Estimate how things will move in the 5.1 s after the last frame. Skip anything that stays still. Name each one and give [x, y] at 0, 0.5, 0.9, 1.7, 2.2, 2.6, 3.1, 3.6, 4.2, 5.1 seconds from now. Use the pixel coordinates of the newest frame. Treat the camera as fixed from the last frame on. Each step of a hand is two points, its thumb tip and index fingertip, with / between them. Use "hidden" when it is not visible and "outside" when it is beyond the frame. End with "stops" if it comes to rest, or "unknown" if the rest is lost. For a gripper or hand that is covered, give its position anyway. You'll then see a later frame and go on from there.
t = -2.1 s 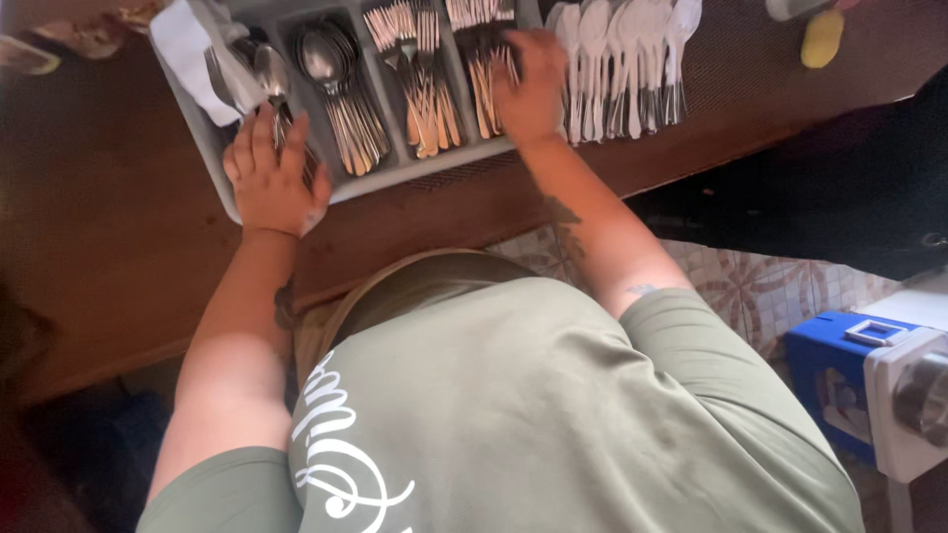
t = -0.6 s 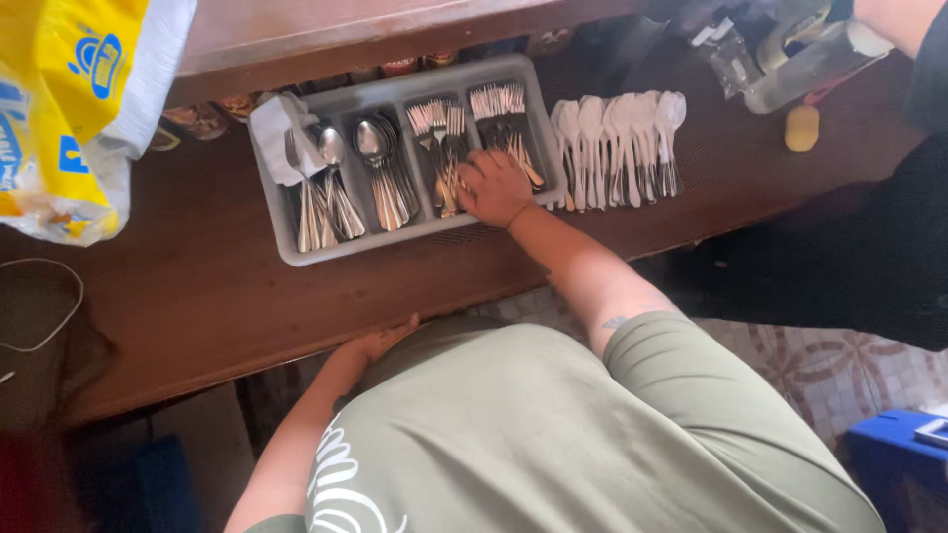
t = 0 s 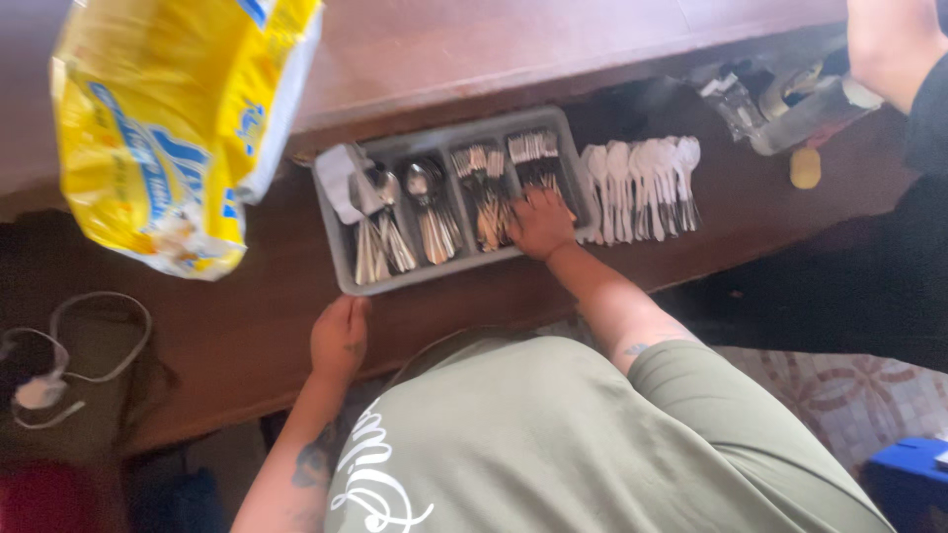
metal fork: [360, 207] [360, 207] [360, 207] [360, 207] [373, 219] [394, 205] [382, 206] [393, 207] [391, 208] [374, 220]
left hand: [363, 303]/[362, 303] [385, 241]/[366, 204] [386, 239]/[371, 201] [326, 218]/[310, 190] [336, 210]/[308, 177] [328, 205]/[308, 179] [326, 203]/[294, 174] [345, 217]/[301, 182] [330, 207]/[292, 172] [317, 209]/[288, 172]
right hand: [512, 221]/[514, 204] [505, 213]/[510, 193] [505, 210]/[510, 188] [470, 224]/[466, 213] [371, 239]/[376, 236] [390, 232]/[394, 219] [389, 234]/[391, 221] [389, 233]/[393, 221] [389, 233]/[393, 220] [383, 244]/[382, 233]

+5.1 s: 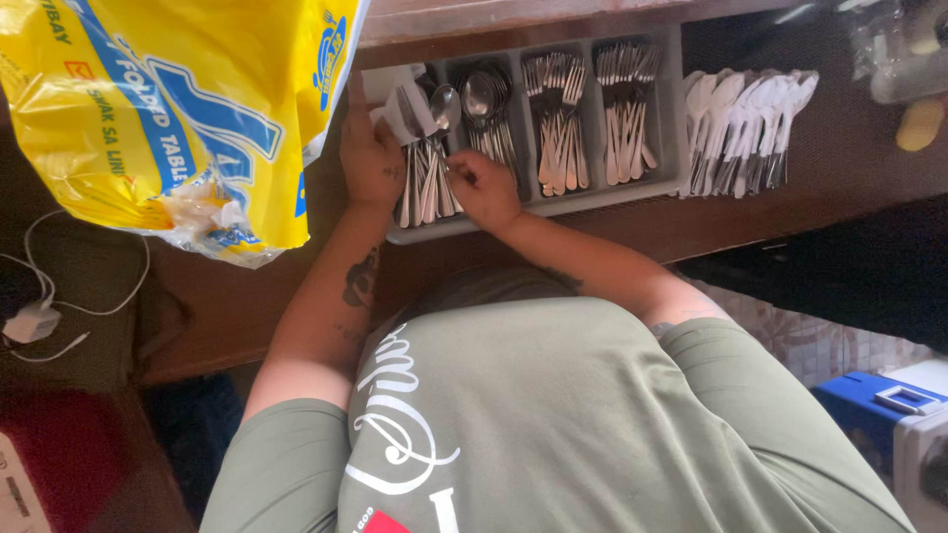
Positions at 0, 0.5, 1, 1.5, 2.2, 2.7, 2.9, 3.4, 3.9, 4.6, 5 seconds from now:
folded white paper napkin: hidden hidden hidden hidden hidden hidden hidden hidden hidden [413, 105] [514, 150]
left hand: [380, 124]/[352, 73] [394, 129]/[351, 75] [360, 124]/[357, 104] [411, 122]/[382, 76] [427, 126]/[400, 88] [426, 133]/[355, 97] [420, 138]/[353, 98] [404, 154]/[385, 122] [406, 147]/[386, 108] [442, 133]/[393, 81] [505, 204]/[530, 188]
right hand: [451, 174]/[449, 161] [451, 176]/[451, 163] [439, 173]/[446, 152] [433, 179]/[442, 158] [453, 198]/[463, 186] [565, 253]/[580, 217] [572, 260]/[585, 227] [571, 267]/[585, 232] [573, 261]/[590, 224] [577, 247]/[593, 210] [538, 180]/[515, 173]

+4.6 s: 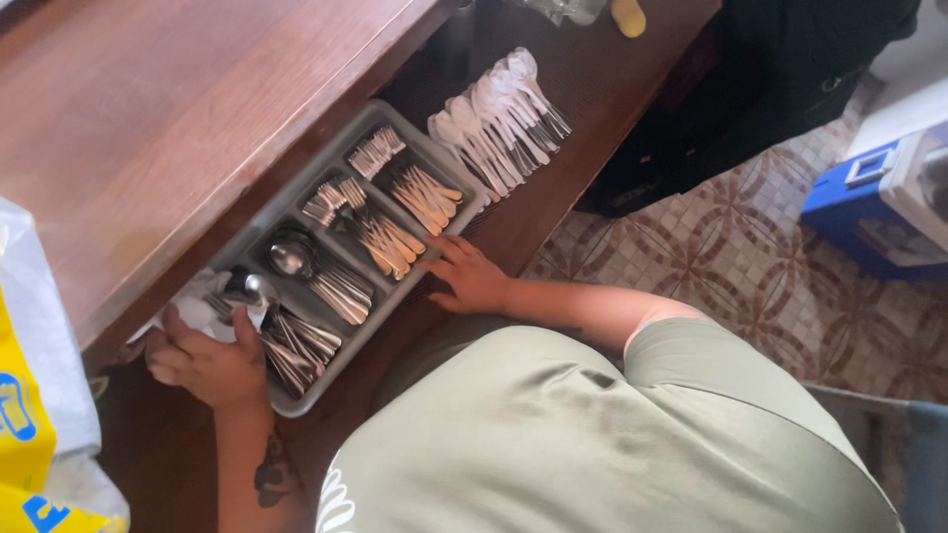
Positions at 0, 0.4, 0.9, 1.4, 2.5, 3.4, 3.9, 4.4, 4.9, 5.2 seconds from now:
folded white paper napkin: [200, 314] [305, 282] [312, 302] [299, 306] [305, 313] [320, 314] [292, 332] [322, 299] [340, 267] [312, 310]
thin white paper napkin: hidden hidden hidden hidden hidden hidden hidden hidden [183, 326] [264, 289]
left hand: [241, 313]/[169, 312] [328, 325]/[332, 302] [272, 329]/[242, 317] [296, 330]/[263, 313] [284, 344]/[249, 322] [329, 337]/[318, 322] [282, 353]/[278, 334] [339, 323]/[334, 314] [187, 356]/[144, 344] [275, 309]/[281, 290]
right hand: [433, 298]/[419, 265] [342, 286]/[334, 288] [313, 292]/[300, 285] [307, 323]/[296, 292] [313, 309]/[304, 294] [321, 317]/[308, 301] [294, 328]/[281, 312] [319, 304]/[309, 290] [339, 272]/[330, 258] [319, 314]/[306, 305]

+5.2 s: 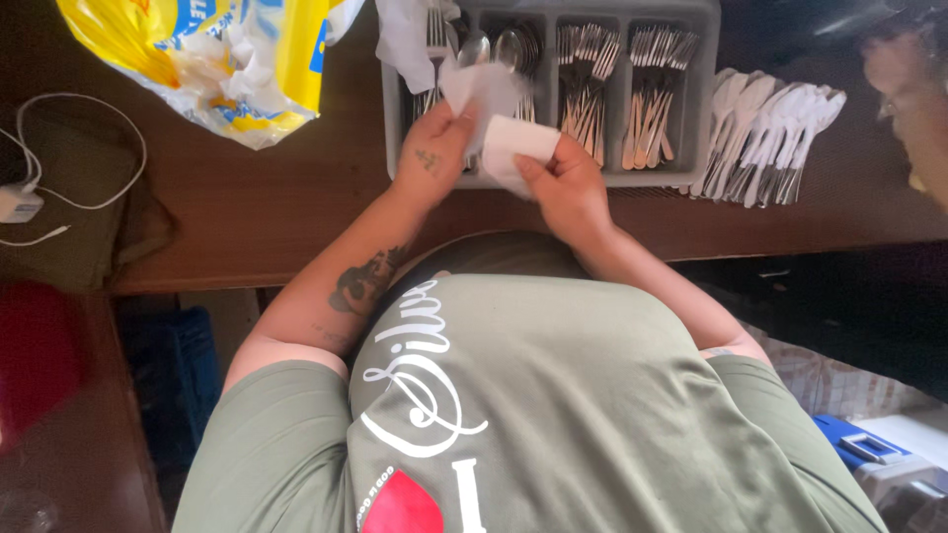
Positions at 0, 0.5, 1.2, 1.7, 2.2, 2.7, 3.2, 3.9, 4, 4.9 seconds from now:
folded white paper napkin: [517, 151] [526, 163] [541, 164] [540, 167] [539, 166] [536, 165] [532, 154] [529, 152] [532, 160] [497, 210]
thin white paper napkin: [477, 92] [537, 107] [548, 111] [541, 108] [540, 109] [542, 110] [528, 103] [422, 59] [425, 43] [532, 141]
left hand: [469, 116]/[483, 106] [497, 134]/[523, 129] [510, 163]/[533, 132] [509, 174]/[536, 133] [512, 170]/[534, 134] [519, 157]/[535, 135] [513, 147]/[506, 89] [416, 74]/[413, 33] [407, 74]/[391, 11] [509, 144]/[518, 139]
right hand: [520, 160]/[515, 142] [535, 158]/[530, 133] [550, 150]/[547, 122] [547, 150]/[543, 125] [545, 150]/[542, 125] [543, 154]/[542, 126] [558, 142]/[554, 136] [560, 146]/[560, 139] [563, 144]/[557, 138] [503, 200]/[489, 182]

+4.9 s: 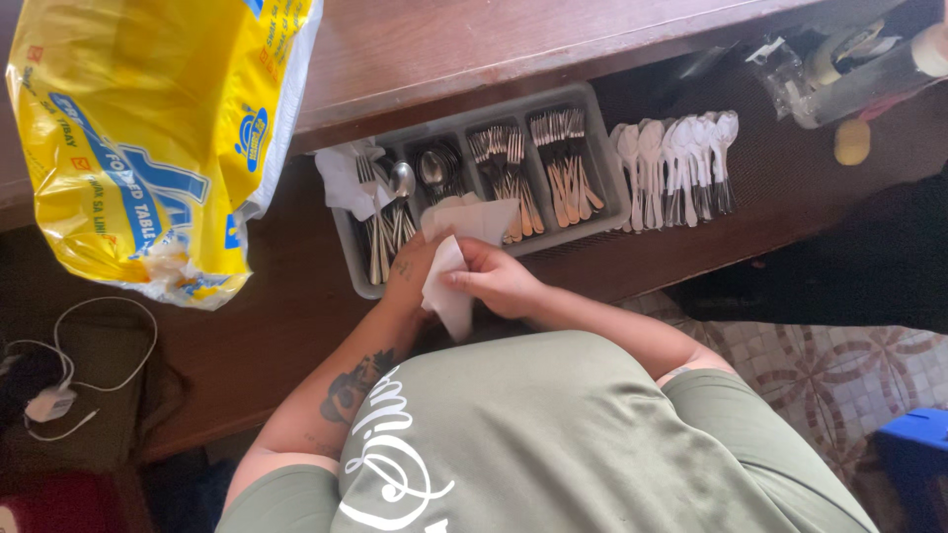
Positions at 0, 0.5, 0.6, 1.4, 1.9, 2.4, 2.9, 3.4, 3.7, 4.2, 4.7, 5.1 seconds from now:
folded white paper napkin: [447, 286] [449, 280] [446, 266] [467, 232] [465, 232] [436, 243] [358, 214] [363, 221] [361, 226] [395, 228] [394, 223] [376, 204]
thin white paper napkin: [468, 221] [484, 218] [488, 217] [446, 186] [450, 188] [413, 205] hidden hidden hidden hidden hidden hidden
metal spoon and fork pair: hidden hidden hidden hidden hidden hidden hidden hidden [541, 155] [532, 173] [525, 171] [519, 163]
left hand: [448, 228]/[458, 222] [460, 247]/[464, 222] [456, 245]/[460, 220] [434, 217]/[431, 182] [452, 228]/[422, 183] [403, 245]/[395, 220] [361, 252]/[330, 214] [371, 235]/[346, 197] [383, 261]/[372, 232] [412, 279]/[419, 231] [410, 279]/[415, 229] [384, 234]/[351, 192]
right hand: [449, 277]/[436, 265] [461, 272]/[444, 259] [459, 266]/[442, 253] [471, 226]/[472, 211] [469, 228]/[473, 209] [480, 224]/[479, 222] [461, 220]/[469, 211] [471, 201]/[476, 197] [541, 178]/[551, 159] [513, 206]/[532, 190] [522, 193]/[531, 195] [525, 190]/[528, 176]

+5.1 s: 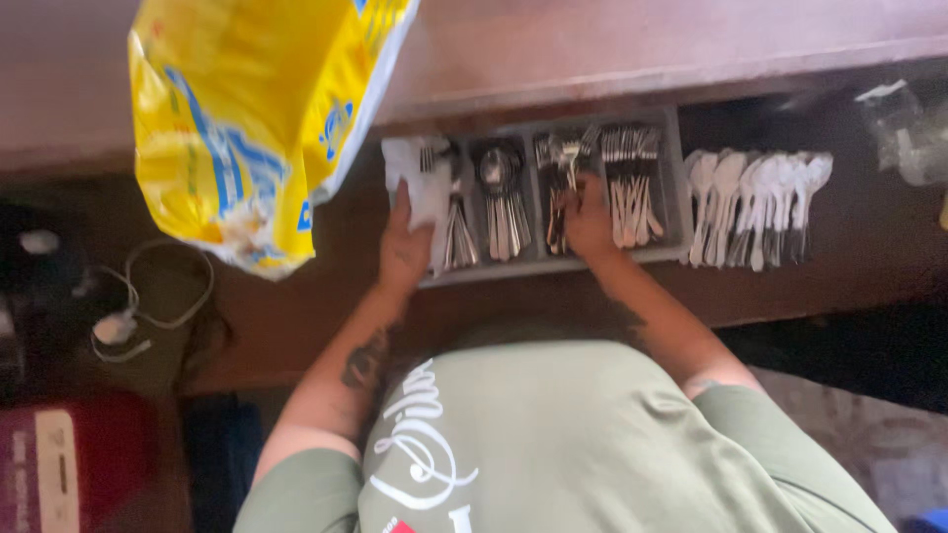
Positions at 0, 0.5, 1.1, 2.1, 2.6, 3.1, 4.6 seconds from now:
folded white paper napkin: [424, 192] [437, 193] [448, 212] [509, 227] [516, 224] [519, 229] [505, 234]
metal spoon and fork pair: [570, 166] [514, 221] [499, 236] [509, 262] [513, 258] [514, 263] [511, 275]
left hand: [427, 223]/[401, 179] [436, 201]/[442, 170] [433, 199]/[465, 187] [505, 233]/[498, 146] [511, 235]/[502, 143] [510, 230]/[498, 145] [499, 231]/[495, 144]
right hand: [572, 194]/[577, 180] [532, 250]/[518, 214] [514, 258]/[498, 222] [546, 220]/[549, 199] [545, 217]/[562, 206] [550, 215]/[555, 183] [523, 239]/[522, 212]

